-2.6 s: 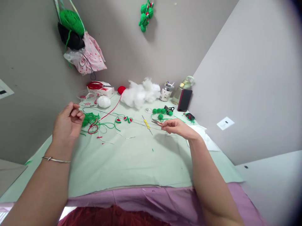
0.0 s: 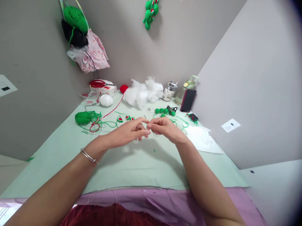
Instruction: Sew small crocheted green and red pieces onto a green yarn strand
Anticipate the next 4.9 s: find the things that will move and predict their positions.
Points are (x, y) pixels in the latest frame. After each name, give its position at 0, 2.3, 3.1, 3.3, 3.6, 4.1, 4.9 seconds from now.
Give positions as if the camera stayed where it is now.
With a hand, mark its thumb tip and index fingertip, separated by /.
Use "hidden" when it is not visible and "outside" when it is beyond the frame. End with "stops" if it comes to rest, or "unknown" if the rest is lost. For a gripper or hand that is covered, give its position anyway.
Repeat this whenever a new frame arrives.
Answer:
thin dark green thread: (148, 127) (139, 126) (123, 109) (129, 108) (138, 128) (137, 117) (125, 107)
left hand: (149, 131)/(150, 127) (105, 110)/(105, 115) (91, 101)/(94, 105) unknown

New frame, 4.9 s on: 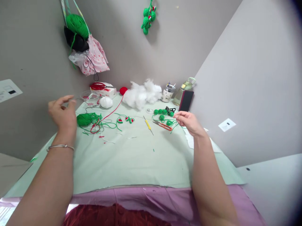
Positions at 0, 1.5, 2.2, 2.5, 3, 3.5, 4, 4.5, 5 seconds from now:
thin dark green thread: (125, 109) (135, 114) (134, 114) (135, 124) (135, 125) (135, 110) (142, 121) (139, 131) (138, 132)
right hand: (175, 117)/(174, 118) (164, 121)/(165, 123) (170, 120)/(174, 124) (184, 119)/(184, 117) (147, 126)/(144, 127) (168, 113)/(169, 116) (175, 108)/(174, 114) (143, 129)/(138, 120) (139, 131)/(135, 125)

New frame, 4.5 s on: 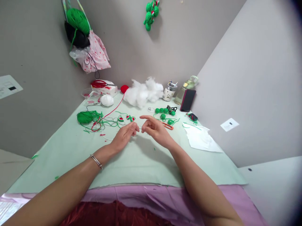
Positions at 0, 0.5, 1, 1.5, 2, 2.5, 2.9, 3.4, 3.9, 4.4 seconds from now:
sewing needle: (135, 136) (135, 136) (135, 136) (134, 136) (141, 125) (141, 126) (140, 125) (140, 125) (140, 125) (138, 122)
left hand: (135, 123)/(138, 132) (138, 126)/(136, 134) (136, 125)/(134, 132) (133, 134)/(133, 137) (140, 127)/(141, 126) (140, 128)/(140, 127) (140, 128)/(140, 127) (140, 128)/(140, 127) (140, 129)/(140, 128) (139, 126)/(138, 125)
right hand: (144, 128)/(139, 119) (140, 130)/(136, 123) (141, 128)/(141, 130) (142, 125)/(143, 127) (143, 125)/(143, 126) (144, 125)/(144, 128) (144, 125)/(144, 128) stops

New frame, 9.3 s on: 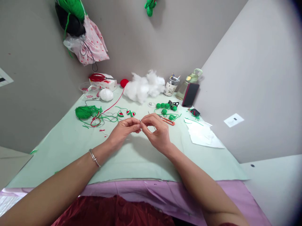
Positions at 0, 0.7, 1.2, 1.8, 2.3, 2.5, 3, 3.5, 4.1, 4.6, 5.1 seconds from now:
thin dark green thread: (142, 125) (142, 124) (142, 124) (137, 120) (137, 126) (138, 126) (146, 120) (148, 123) (153, 116) (154, 106) (139, 99)
sewing needle: (141, 122) (141, 123) (142, 124) (150, 125) (147, 126) (145, 127) (140, 128) (142, 127) (134, 118) (104, 98) (69, 78)
left hand: (142, 126)/(141, 128) (143, 126)/(142, 128) (143, 128)/(143, 129) (112, 106)/(109, 107) (137, 123)/(136, 127) (139, 126)/(135, 130) (137, 117)/(138, 122) (142, 131)/(141, 128) (132, 120)/(131, 119) (105, 100)/(102, 97) (71, 79)/(62, 75)
right hand: (143, 124)/(142, 127) (143, 123)/(142, 126) (143, 122)/(143, 124) (152, 125)/(152, 127) (138, 127)/(136, 125) (139, 127)/(138, 128) (159, 110)/(161, 112) (167, 105)/(168, 105) (205, 106)/(207, 102) (221, 110)/(218, 110) (212, 109)/(210, 106)

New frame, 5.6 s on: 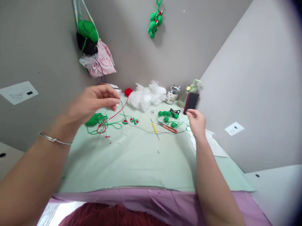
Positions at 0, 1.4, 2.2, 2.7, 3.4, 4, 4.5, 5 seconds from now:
sewing needle: (119, 99) (143, 131) (144, 129) (142, 128) (143, 129) hidden hidden hidden
left hand: (112, 97)/(110, 94) (143, 132)/(142, 131) (144, 130)/(143, 131) (142, 130)/(141, 130) (143, 130)/(142, 131) (143, 125)/(145, 129) (143, 129)/(144, 131) (143, 128)/(145, 132)
right hand: (189, 116)/(190, 114) (168, 117)/(169, 119) (149, 129)/(148, 132) (155, 123)/(156, 126) (158, 122)/(159, 124) (159, 121)/(160, 123) (159, 121)/(160, 123) (163, 119)/(164, 122)

